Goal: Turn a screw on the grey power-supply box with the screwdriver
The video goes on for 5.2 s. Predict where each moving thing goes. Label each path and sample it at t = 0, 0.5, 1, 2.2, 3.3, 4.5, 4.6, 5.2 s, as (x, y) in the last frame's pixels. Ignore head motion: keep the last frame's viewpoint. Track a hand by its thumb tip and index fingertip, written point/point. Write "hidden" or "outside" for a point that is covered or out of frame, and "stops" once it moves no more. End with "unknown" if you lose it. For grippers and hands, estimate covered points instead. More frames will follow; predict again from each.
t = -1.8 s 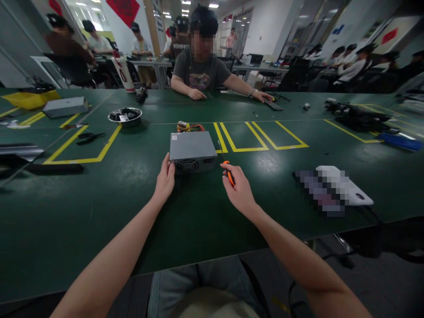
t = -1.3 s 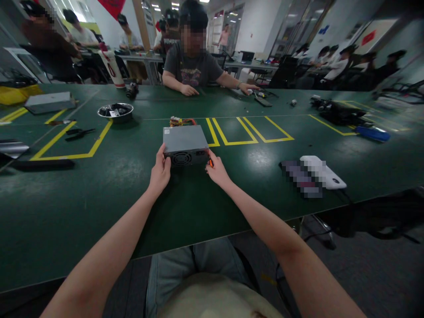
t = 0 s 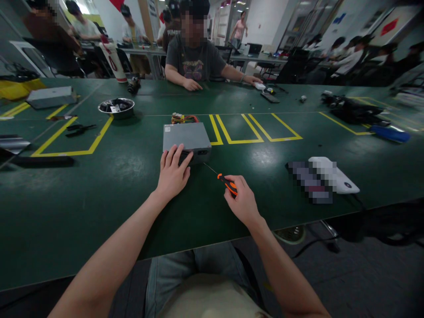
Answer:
orange and black screwdriver: (225, 182) (228, 177) (226, 174) (219, 174) (220, 170) (215, 174) (214, 174) (207, 166)
grey power-supply box: (187, 141) (188, 141) (186, 139) (186, 139) (186, 139) (186, 138) (187, 139) (184, 133)
left hand: (189, 168)/(193, 154) (189, 168)/(193, 154) (188, 167)/(193, 153) (184, 162)/(187, 147) (185, 162)/(187, 146) (185, 159)/(188, 146) (185, 156)/(188, 147) (183, 147)/(186, 137)
right hand: (229, 189)/(225, 179) (230, 185)/(224, 175) (229, 183)/(224, 172) (219, 182)/(219, 174) (222, 180)/(222, 172) (216, 189)/(210, 188) (210, 195)/(210, 190) (206, 185)/(200, 173)

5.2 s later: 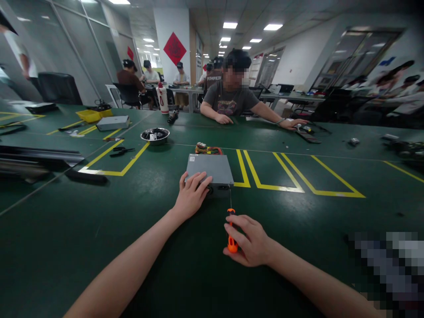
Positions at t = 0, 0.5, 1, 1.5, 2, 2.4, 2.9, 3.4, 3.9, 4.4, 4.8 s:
orange and black screwdriver: (231, 223) (230, 206) (227, 212) (225, 211) (227, 213) (228, 215) (227, 215) (226, 216) (216, 214) stops
grey power-supply box: (209, 173) (204, 164) stops
left hand: (206, 189)/(211, 178) (202, 179)/(205, 170) (203, 179)/(205, 171) (205, 179)/(206, 171) (204, 179)/(206, 173) stops
right hand: (228, 251)/(222, 231) (229, 218)/(229, 203) (227, 203)/(222, 204) (226, 201)/(220, 204) (228, 203)/(221, 205) (228, 205)/(223, 208) (227, 205)/(223, 209) (225, 206)/(219, 210) (216, 204)/(212, 210) (216, 205)/(211, 210) (209, 207)/(212, 210)

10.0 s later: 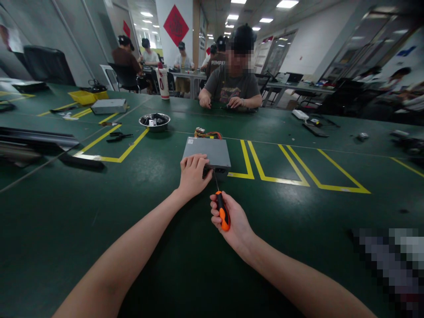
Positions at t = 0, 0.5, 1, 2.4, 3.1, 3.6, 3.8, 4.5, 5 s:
orange and black screwdriver: (221, 205) (230, 207) stops
right hand: (222, 194)/(212, 198) (232, 196)/(223, 201) (235, 196)/(227, 201) stops

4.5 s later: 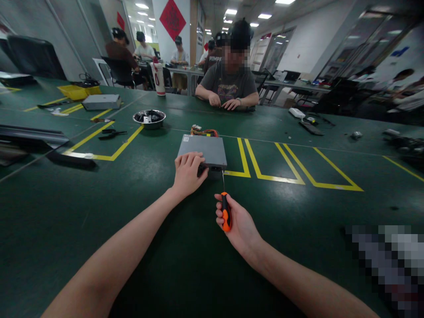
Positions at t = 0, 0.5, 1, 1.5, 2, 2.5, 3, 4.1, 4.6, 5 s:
orange and black screwdriver: (225, 206) (227, 206) (228, 206) (225, 206) (224, 205) (215, 206) stops
right hand: (228, 195)/(220, 197) (229, 195)/(221, 198) (229, 194)/(222, 198) (225, 195)/(221, 198) (226, 193)/(220, 197) (211, 196)/(210, 201) (213, 191)/(209, 196) (215, 193)/(207, 196) stops

